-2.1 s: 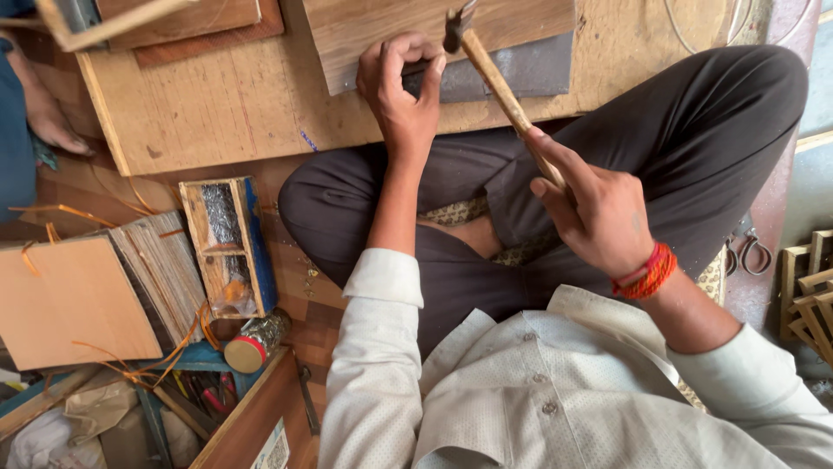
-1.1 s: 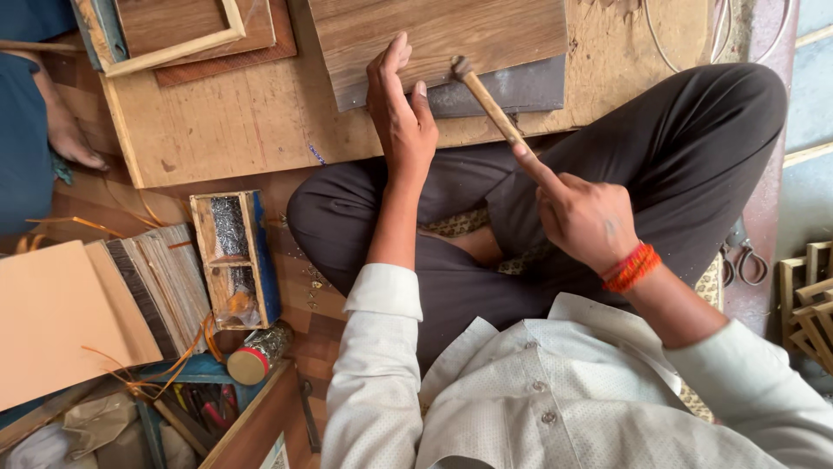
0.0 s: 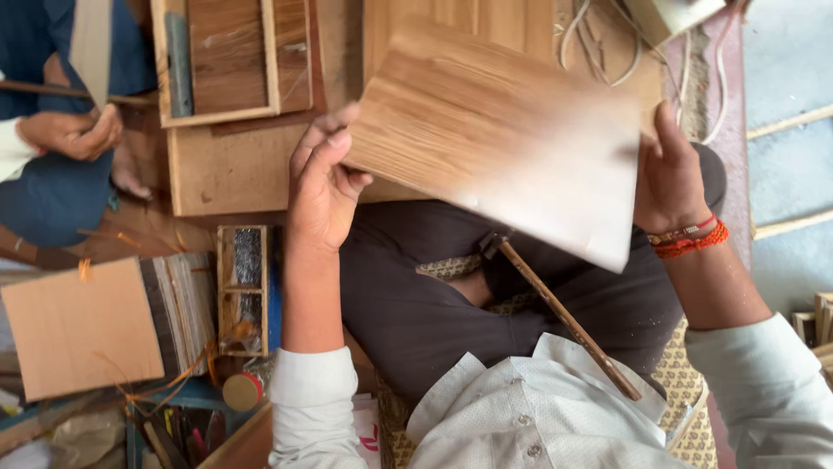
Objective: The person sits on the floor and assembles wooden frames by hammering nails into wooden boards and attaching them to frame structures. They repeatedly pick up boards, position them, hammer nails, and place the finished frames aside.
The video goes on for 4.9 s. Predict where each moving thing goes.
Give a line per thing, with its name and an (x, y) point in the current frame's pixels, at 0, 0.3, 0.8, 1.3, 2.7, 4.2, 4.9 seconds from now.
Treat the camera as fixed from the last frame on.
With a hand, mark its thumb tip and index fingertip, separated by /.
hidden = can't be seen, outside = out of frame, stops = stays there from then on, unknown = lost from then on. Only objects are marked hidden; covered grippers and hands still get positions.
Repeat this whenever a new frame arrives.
wooden-handled hammer: (562, 314) (562, 314) (562, 314) (558, 315) (540, 205) (526, 183) (569, 249)
framed brown wood-grain board: (495, 141) (496, 95) (444, 101) (444, 101) (455, 108) (454, 112) (448, 90)
left hand: (342, 132)/(352, 106) (293, 176)/(276, 169) (257, 255)/(255, 244) (257, 266)/(257, 261) (454, 139)/(447, 138) (438, 146)/(422, 98) (444, 154)/(449, 130)
right hand: (651, 113)/(593, 111) (584, 122)/(591, 115) (536, 178)/(519, 165) (535, 317)/(522, 270) (550, 243)/(548, 197) (535, 225)/(530, 192) (581, 279)/(576, 236)

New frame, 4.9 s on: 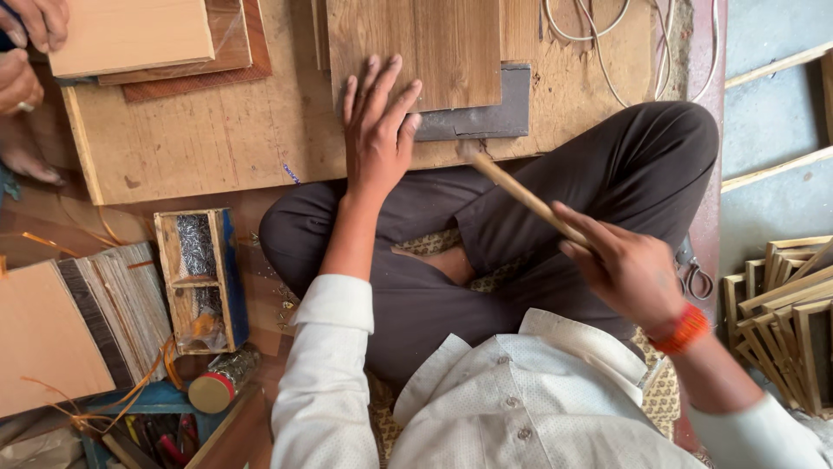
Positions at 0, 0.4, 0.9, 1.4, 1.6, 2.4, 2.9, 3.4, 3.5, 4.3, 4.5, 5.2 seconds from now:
wooden-handled hammer: (553, 218) (573, 255) stops
framed brown wood-grain board: (416, 36) outside (384, 61) (447, 112) (431, 122) (506, 166) (472, 132) (464, 131) (449, 140) (464, 123) (470, 121) (426, 119)
left hand: (413, 113)/(417, 85) (293, 38)/(294, 20) (303, 229)/(284, 208) (267, 250)/(261, 247) (271, 257)/(267, 248) (460, 163)/(445, 156) (425, 108)/(437, 95) (427, 99)/(439, 86) (433, 93)/(439, 83) (426, 69)/(440, 55) (426, 73)/(429, 58) (221, 209)/(195, 199)
right hand: (566, 249)/(561, 204) (606, 258)/(615, 212) unknown

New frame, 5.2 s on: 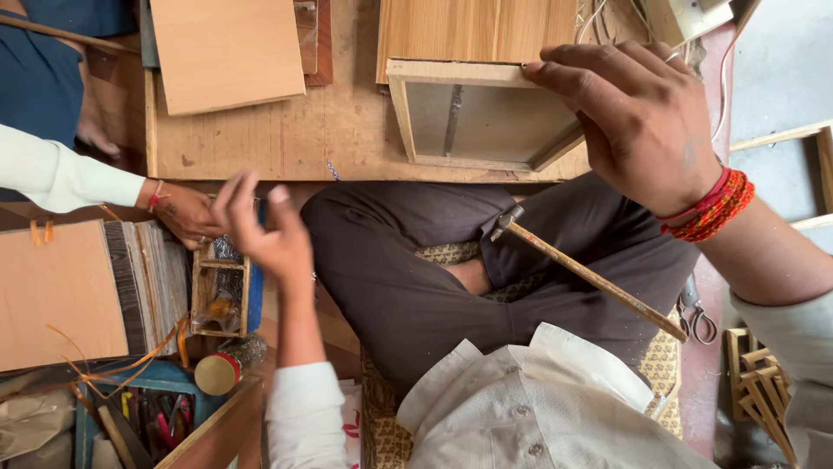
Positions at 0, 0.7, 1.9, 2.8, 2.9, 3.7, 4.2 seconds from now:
wooden-handled hammer: (588, 276) (588, 276) (575, 275) (549, 187) (560, 175) stops
framed brown wood-grain board: (484, 117) (498, 29) (481, 93) (486, 107) (491, 114) (487, 106) (486, 98)
left hand: (275, 189)/(256, 176) (239, 251)/(237, 234) (390, 153)/(391, 144) (480, 132)/(472, 128) (481, 132)/(474, 129) (464, 130)/(469, 88) (463, 132)/(472, 90)
right hand: (583, 95)/(546, 64) (625, 56)/(623, 44) (573, 303)/(566, 253) (564, 237)/(562, 201) (567, 231)/(568, 195) (573, 232)/(577, 203) (575, 236)/(574, 199)

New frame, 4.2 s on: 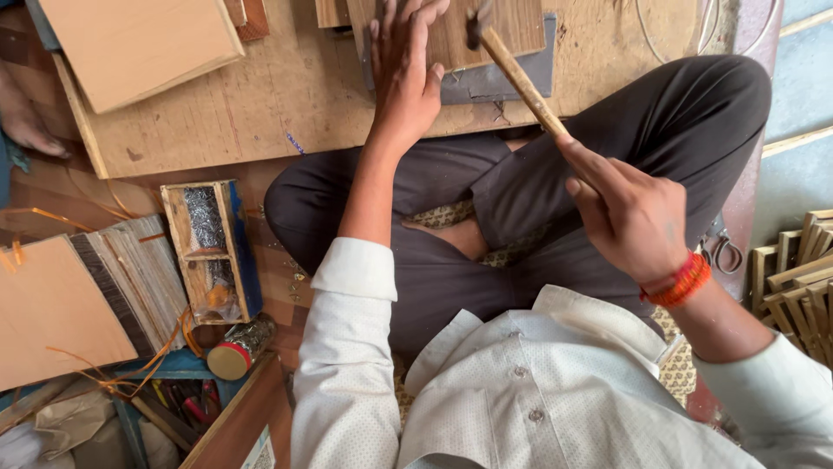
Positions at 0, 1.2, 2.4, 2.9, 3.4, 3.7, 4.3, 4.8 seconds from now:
wooden-handled hammer: (549, 120) (565, 263) stops
framed brown wood-grain board: (453, 23) (524, 6) outside outside outside outside hidden hidden
open rectangular wooden frame: (804, 81) (804, 81) (804, 81) (832, 80) outside outside (572, 90) (510, 84)
left hand: (438, 65)/(439, 10) (534, 159)/(486, 121) (457, 134)/(451, 128) (386, 165)/(383, 156) (390, 158)/(387, 149) (425, 122)/(425, 110) (354, 51)/(371, 14) (306, 110)/(315, 54)
right hand: (575, 189)/(571, 147) (522, 149)/(549, 80) outside (758, 147)/(770, 142) outside outside (763, 199)/(784, 190) (799, 112)/(743, 99)

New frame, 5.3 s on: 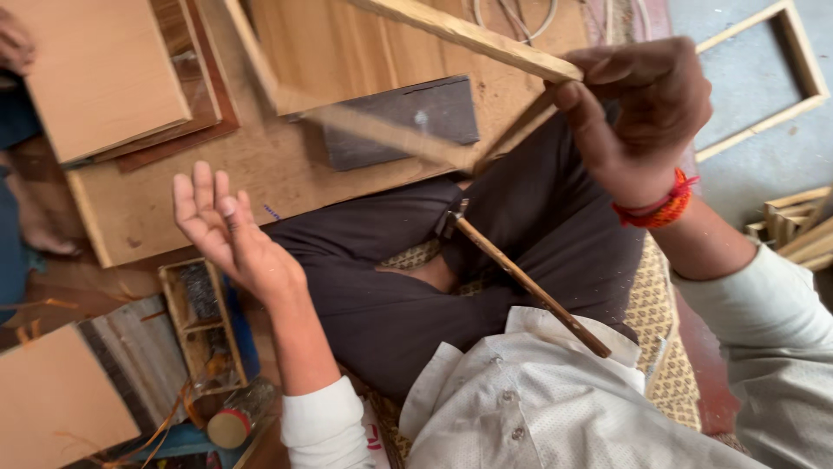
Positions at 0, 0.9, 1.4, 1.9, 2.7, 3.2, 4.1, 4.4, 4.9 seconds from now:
wooden-handled hammer: (525, 281) (516, 287) (492, 147) (474, 162) (550, 254) (540, 235) (532, 246) (533, 246) (530, 276)
open rectangular wooden frame: (404, 72) (358, 67) (318, 88) (317, 83) (385, 48) stops
light tan plywood sheet: (59, 401) (59, 401) (59, 401) (59, 401) (59, 401) (53, 425) (37, 431) (48, 431) (156, 249)
left hand: (225, 199)/(184, 176) (407, 114)/(413, 105) (369, 113)/(372, 105) (368, 111)/(371, 105) (290, 182)/(270, 167) (110, 405)/(87, 435) (90, 466)/(112, 453) outside/(105, 459) (312, 281)/(288, 257)
right hand: (566, 88)/(592, 77) (508, 302)/(482, 244) (507, 196)/(499, 153) (499, 204)/(477, 161) (558, 259)/(545, 237) (548, 235)/(534, 208) (536, 243)/(523, 212) (537, 242)/(524, 213) (455, 216)/(436, 177)

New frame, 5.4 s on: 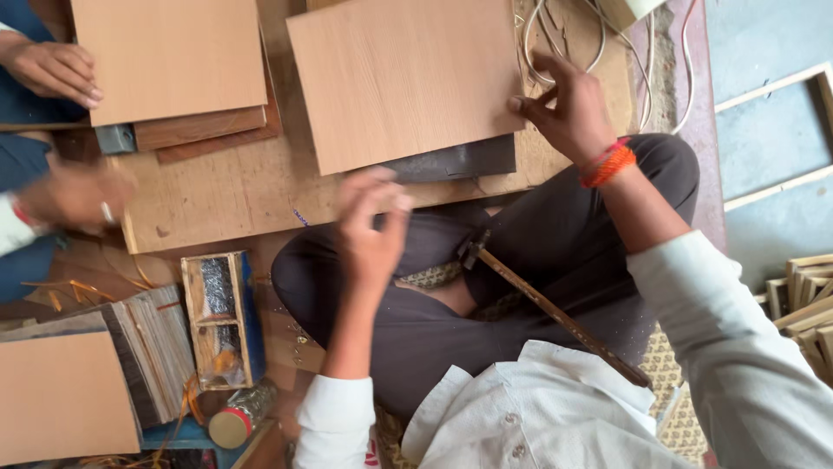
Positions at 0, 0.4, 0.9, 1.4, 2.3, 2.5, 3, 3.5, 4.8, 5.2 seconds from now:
wooden-handled hammer: (556, 314) (556, 314) (556, 314) (556, 314) (556, 314) (556, 314) (556, 314) (556, 314) (580, 205) (563, 192)
light tan plywood sheet: (406, 76) (403, 79) (393, 78) (377, 78) (407, 71) (409, 70) (417, 78) (420, 90) (384, 113) (383, 110)
left hand: (407, 203)/(399, 194) (338, 179)/(334, 171) (327, 170)/(316, 160) (316, 174)/(308, 169) (331, 164)/(321, 164) (332, 160)/(321, 166) (325, 153)/(321, 157) (233, 293)/(230, 286) (482, 136)/(475, 130) (483, 136)/(473, 133)
right hand: (516, 106)/(530, 57) (520, 134)/(512, 112) (506, 138)/(500, 128) (492, 141)/(484, 135) (503, 126)/(508, 116) (510, 122)/(513, 113) (516, 116)/(518, 106) (516, 126)/(516, 111) (598, 264)/(605, 225) (584, 248)/(583, 208)

